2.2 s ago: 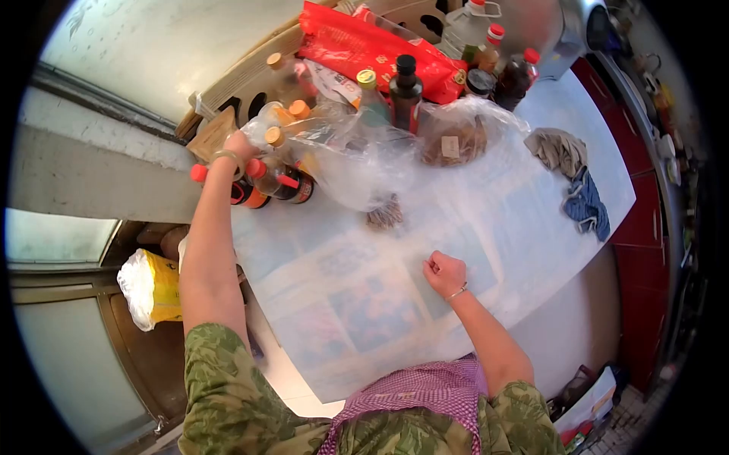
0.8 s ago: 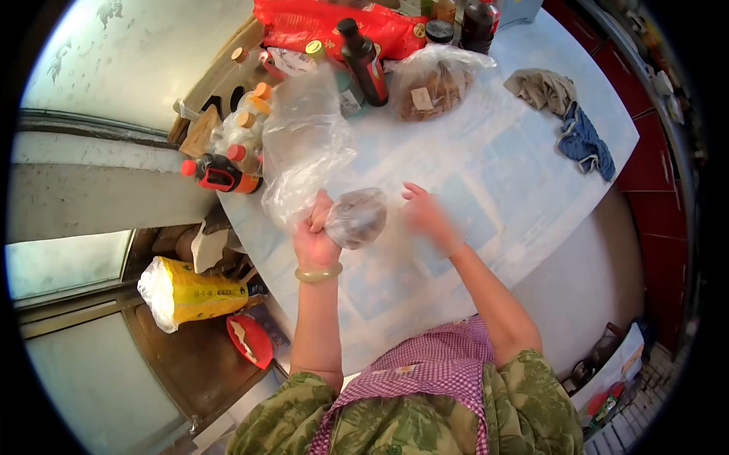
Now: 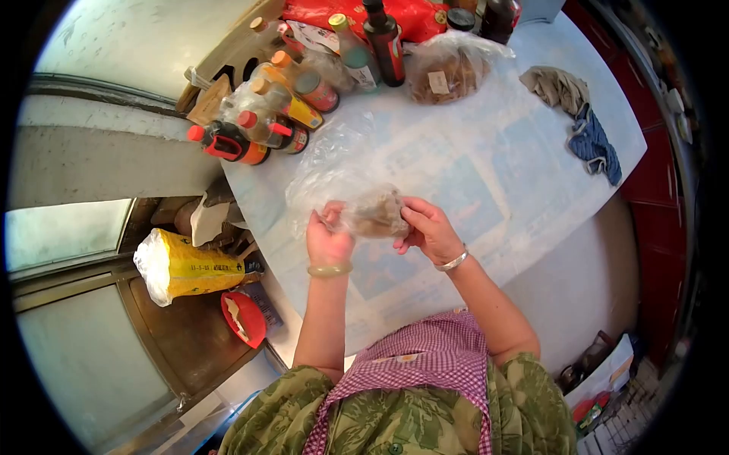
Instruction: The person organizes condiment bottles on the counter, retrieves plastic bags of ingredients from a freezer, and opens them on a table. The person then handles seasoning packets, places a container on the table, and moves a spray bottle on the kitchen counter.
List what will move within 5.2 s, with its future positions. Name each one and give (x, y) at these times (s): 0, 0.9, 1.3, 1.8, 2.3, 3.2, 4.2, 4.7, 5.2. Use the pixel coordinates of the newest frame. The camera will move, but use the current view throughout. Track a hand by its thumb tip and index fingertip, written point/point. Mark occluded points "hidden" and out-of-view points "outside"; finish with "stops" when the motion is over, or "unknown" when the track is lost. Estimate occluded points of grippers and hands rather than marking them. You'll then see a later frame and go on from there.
clear plastic bag with light brown spice: (355, 202) (374, 204) (384, 208) (413, 221) (350, 212) stops
clear plastic bag with dark brown spices: (330, 71) (330, 71) (330, 71) (330, 71) (330, 71) (329, 73) (331, 81) (338, 80) (336, 93)
left hand: (316, 208)/(324, 216) (337, 257)/(334, 234) (340, 262)/(342, 245) (295, 214)/(280, 210) (287, 204)/(273, 201) (286, 203)/(272, 198) unknown
right hand: (406, 208)/(390, 206) (427, 208)/(414, 203) (465, 205)/(455, 199) (488, 164)/(477, 129) (330, 100)/(315, 80) (340, 91)/(334, 86) (355, 106)/(346, 97) (347, 95)/(345, 93) (357, 116)/(357, 115)

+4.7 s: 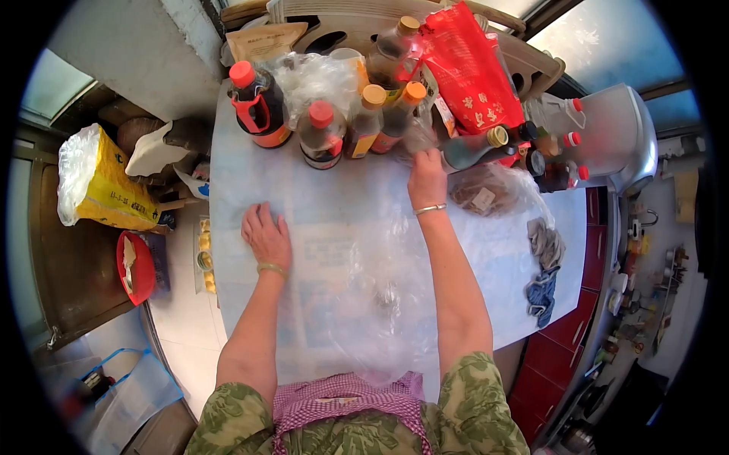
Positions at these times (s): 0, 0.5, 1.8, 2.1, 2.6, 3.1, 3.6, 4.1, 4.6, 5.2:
clear plastic bag with light brown spice: (385, 305) (385, 305) (385, 305) (385, 305) (385, 305) (385, 305) (404, 310) (464, 385) (381, 313) (350, 381)
clear plastic bag with dark brown spices: (419, 139) (416, 155) (398, 199) (384, 240) (373, 251) (353, 291) (337, 313) (328, 323) (314, 329) (310, 345)
small pale seasoning packet: (439, 108) (439, 108) (441, 192) (418, 276) (416, 255) (474, 248) (465, 281) stops
left hand: (280, 219)/(267, 205) (280, 217)/(266, 204) (282, 219)/(267, 205) (283, 221)/(267, 207) (332, 301)/(328, 285) (308, 339)/(305, 326) (297, 358)/(302, 355) (300, 375)/(289, 348) (287, 375)/(271, 346) (347, 413)/(328, 392)
right hand: (418, 160)/(418, 158) (420, 193)/(423, 193) (399, 269)/(401, 266) (366, 323)/(363, 319) (403, 280)/(411, 275) (492, 256)/(492, 247) (421, 315)/(430, 300) (507, 344)/(507, 320) (399, 279)/(394, 268) (389, 321)/(386, 301)

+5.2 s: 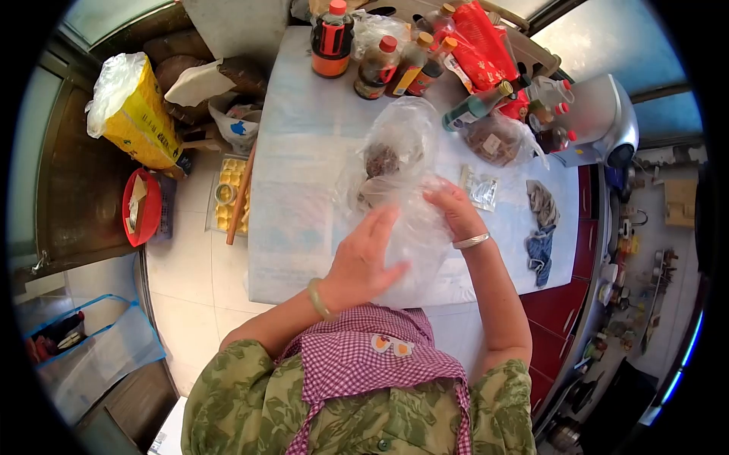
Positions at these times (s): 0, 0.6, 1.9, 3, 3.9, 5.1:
clear plastic bag with light brown spice: (404, 222) (406, 223) (428, 198) (386, 197) hidden hidden
clear plastic bag with dark brown spices: (385, 157) (392, 158) (399, 165) (410, 173) (412, 202) (402, 212)
left hand: (405, 246)/(392, 213) (369, 240)/(368, 242) (353, 223)/(357, 214) (378, 242)/(386, 231) (363, 233)/(352, 186) (382, 212)/(381, 209)
right hand: (427, 198)/(423, 186) (428, 235)/(431, 233) (484, 211)/(477, 203) (363, 212)/(356, 202) (478, 199)/(479, 193) (425, 227)/(430, 212)

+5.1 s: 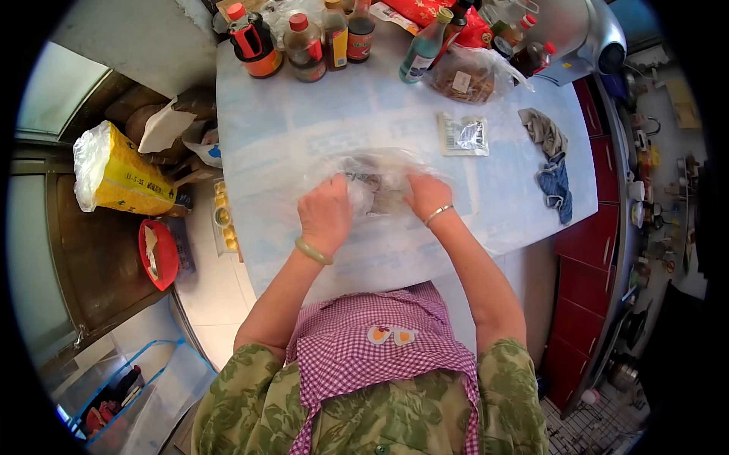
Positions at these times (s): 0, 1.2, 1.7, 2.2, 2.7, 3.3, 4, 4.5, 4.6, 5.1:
clear plastic bag with dark brown spices: (374, 188) (372, 183) (365, 183) (374, 183) (376, 181) (370, 182) (383, 183) (403, 194) (402, 191) (384, 184)
small pale seasoning packet: (464, 134) (464, 134) (464, 134) (464, 134) (464, 134) (464, 134) (464, 134) (464, 134) (463, 133) (447, 139)
left hand: (343, 197)/(339, 195) (336, 215)/(329, 174) (321, 217)/(323, 179) (325, 213)/(325, 176) (331, 217)/(323, 180) (347, 218)/(336, 174) (333, 214)/(330, 182) (338, 224)/(340, 190) (341, 232)/(343, 198) (440, 223)/(462, 184)
right hand: (410, 194)/(412, 177) (475, 149)/(464, 155) (397, 209)/(398, 195) (449, 165)/(443, 170) (458, 167)/(452, 164) (385, 211)/(371, 184) (377, 226)/(360, 206) (466, 160)/(469, 149) (476, 149)/(490, 137) (461, 147)/(476, 140)

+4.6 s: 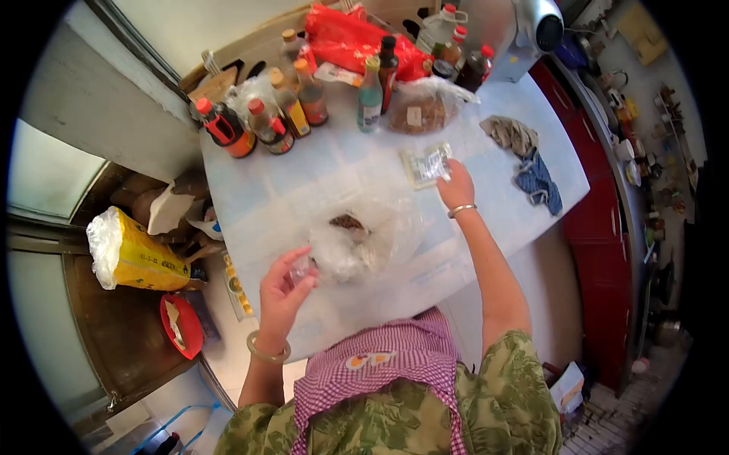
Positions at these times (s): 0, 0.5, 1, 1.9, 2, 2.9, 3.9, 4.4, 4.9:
clear plastic bag with dark brown spices: (355, 237) (344, 237) (361, 240) (339, 218) (337, 220) (346, 236) (372, 223) (357, 249) (358, 257)
small pale seasoning packet: (427, 164) (418, 173) (431, 180) stops
left hand: (312, 279)/(309, 253) (408, 254)/(415, 216) (353, 229)/(351, 214) (263, 250)/(266, 256) (261, 248)/(264, 253) (310, 240)/(305, 223) (333, 237)/(331, 225) (333, 245)/(327, 240) (349, 245)/(344, 237)
right hand: (438, 176)/(448, 160) (431, 176)/(446, 165) (375, 247)/(381, 196) (384, 183)/(382, 167) (395, 183)/(394, 166) (366, 233)/(359, 222) (391, 170)/(390, 180) (337, 227)/(331, 228) (340, 248)/(333, 244)

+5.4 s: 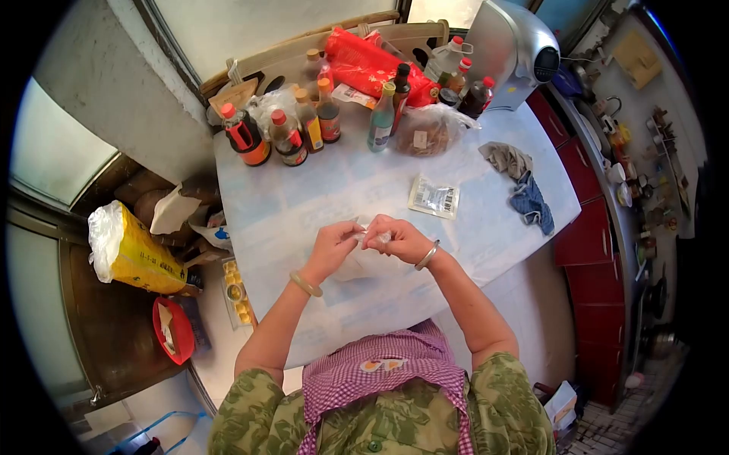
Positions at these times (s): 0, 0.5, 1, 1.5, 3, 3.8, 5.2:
clear plastic bag with dark brown spices: (362, 253) (357, 259) (363, 253) (369, 244) (367, 239) (367, 239) (357, 117)
pale green glass bottle with gold cap: (382, 119) (382, 119) (382, 119) (382, 119) (382, 117) (477, 149) (469, 142)
left hand: (358, 241)/(363, 233) (352, 245)/(354, 243) (361, 231)/(364, 224) (361, 231)/(358, 232) (282, 212)/(282, 220) stops
right hand: (368, 243)/(366, 245) (380, 248)/(378, 244) (376, 220)/(372, 212) (391, 232)/(380, 222) (381, 107)/(397, 94) (483, 134)/(499, 139) (364, 106)/(370, 103)

